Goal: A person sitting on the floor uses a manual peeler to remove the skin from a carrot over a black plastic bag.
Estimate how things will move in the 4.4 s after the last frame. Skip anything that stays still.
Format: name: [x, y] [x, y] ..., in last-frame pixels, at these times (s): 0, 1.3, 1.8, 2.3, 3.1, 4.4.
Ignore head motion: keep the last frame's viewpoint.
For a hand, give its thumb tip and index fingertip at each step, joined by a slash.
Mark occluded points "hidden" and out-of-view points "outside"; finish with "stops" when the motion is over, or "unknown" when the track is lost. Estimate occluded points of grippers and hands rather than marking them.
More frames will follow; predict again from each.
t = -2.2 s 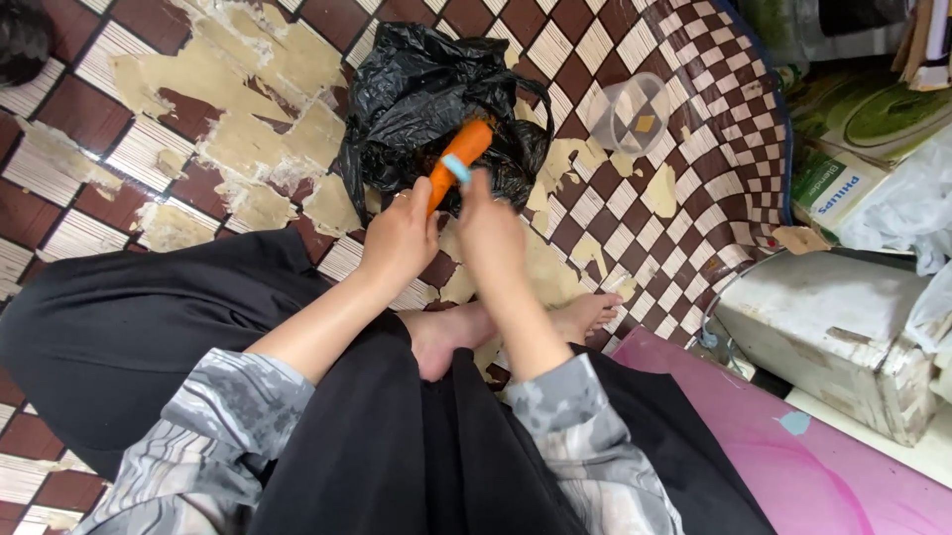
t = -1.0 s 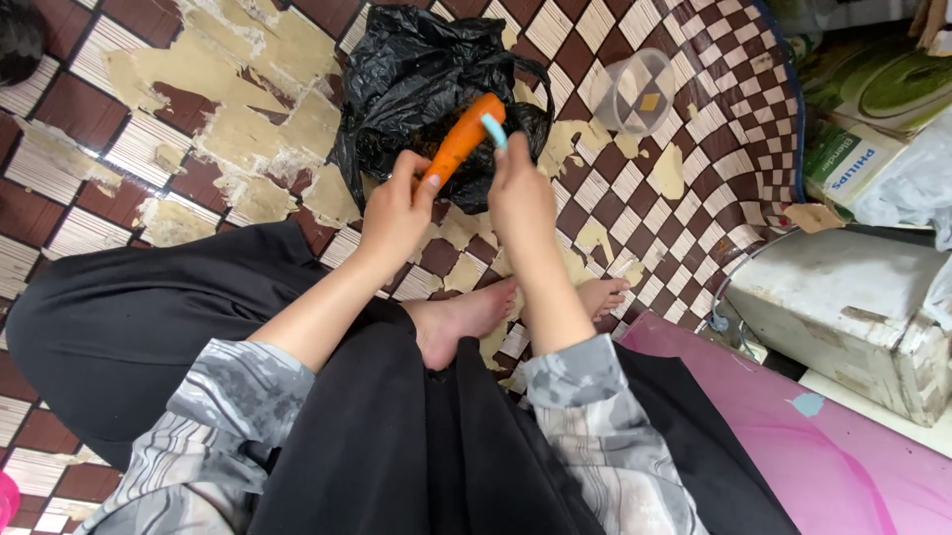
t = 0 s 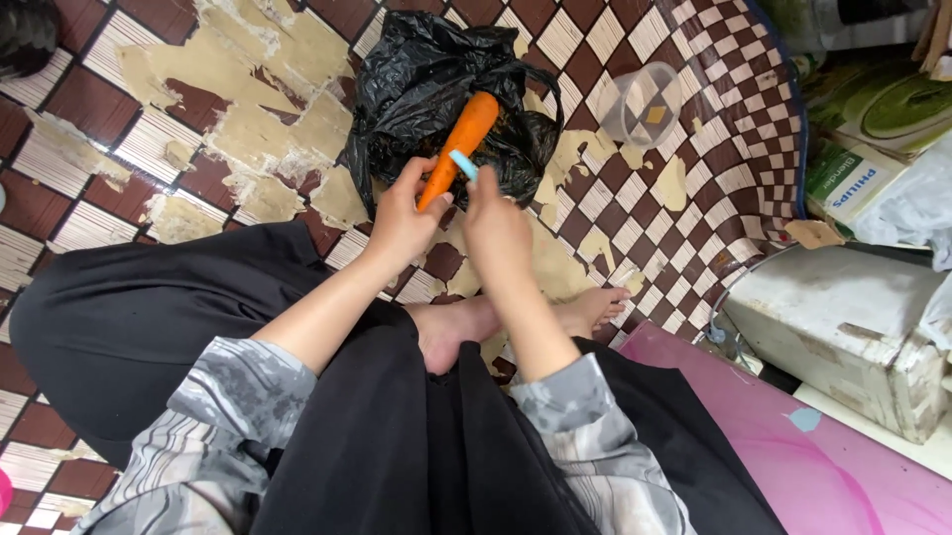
light blue Y-shaped peeler: [466, 166] [489, 140] [470, 166] [500, 136] [495, 150] [479, 156]
right hand: [472, 187]/[480, 181] [499, 162]/[506, 148] [480, 187]/[485, 179] [511, 148]/[516, 136] [500, 174]/[505, 162] [487, 177]/[495, 165]

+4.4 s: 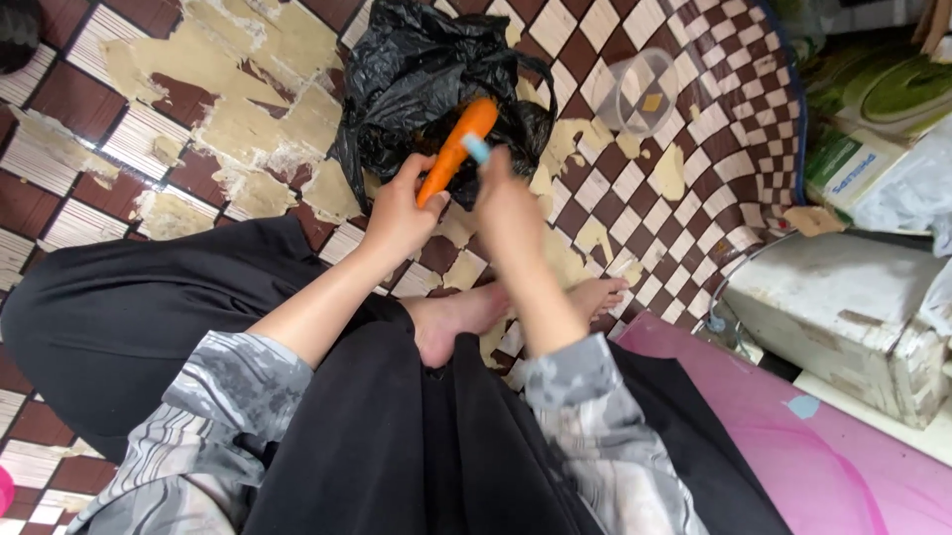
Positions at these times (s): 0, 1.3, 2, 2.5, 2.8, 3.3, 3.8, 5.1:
orange carrot: [457, 149] [477, 146] [450, 118] [426, 74] [419, 77] [415, 73] [425, 74] [436, 88]
light blue Y-shaped peeler: [478, 150] [450, 167] [509, 142] [510, 114] [510, 114] [510, 114] [510, 114] [482, 150]
left hand: [443, 196]/[436, 165] [442, 203]/[442, 170] [438, 174]/[421, 149] [416, 135]/[399, 116] [418, 137]/[400, 123] [426, 135]/[405, 120] [439, 145]/[414, 122] [445, 164]/[420, 130]
right hand: [486, 171]/[494, 159] [463, 189]/[469, 176] [509, 155]/[519, 136] [445, 113]/[448, 105] [429, 108]/[439, 92] [431, 96]/[442, 99] [446, 162]/[449, 154] [496, 173]/[485, 143]

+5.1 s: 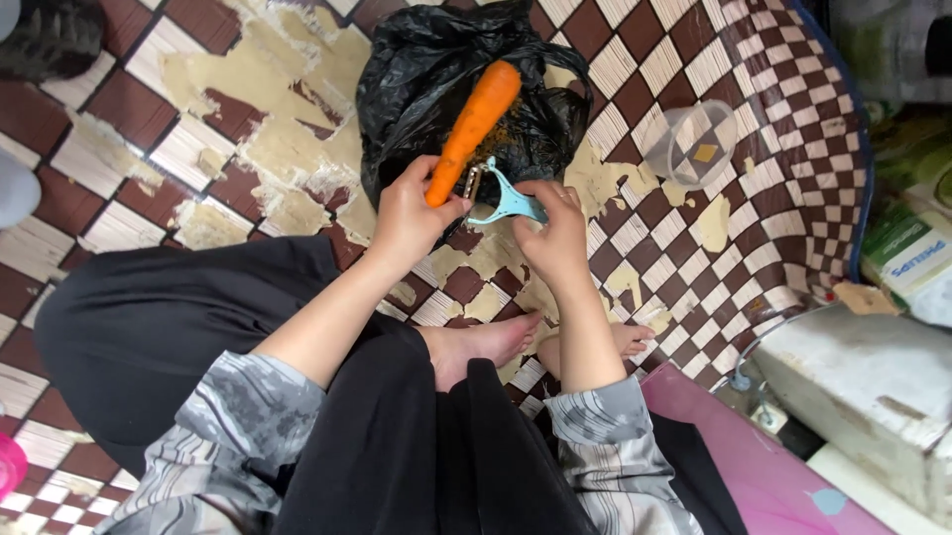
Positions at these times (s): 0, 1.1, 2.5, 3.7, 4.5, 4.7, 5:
light blue Y-shaped peeler: [510, 201] [503, 194] [497, 202] [490, 210] stops
left hand: [471, 206]/[451, 167] [465, 202]/[464, 186] [463, 206]/[463, 194] [463, 214]/[465, 200] stops
right hand: [521, 221]/[514, 190] [509, 211]/[512, 176] [506, 223]/[505, 188] stops

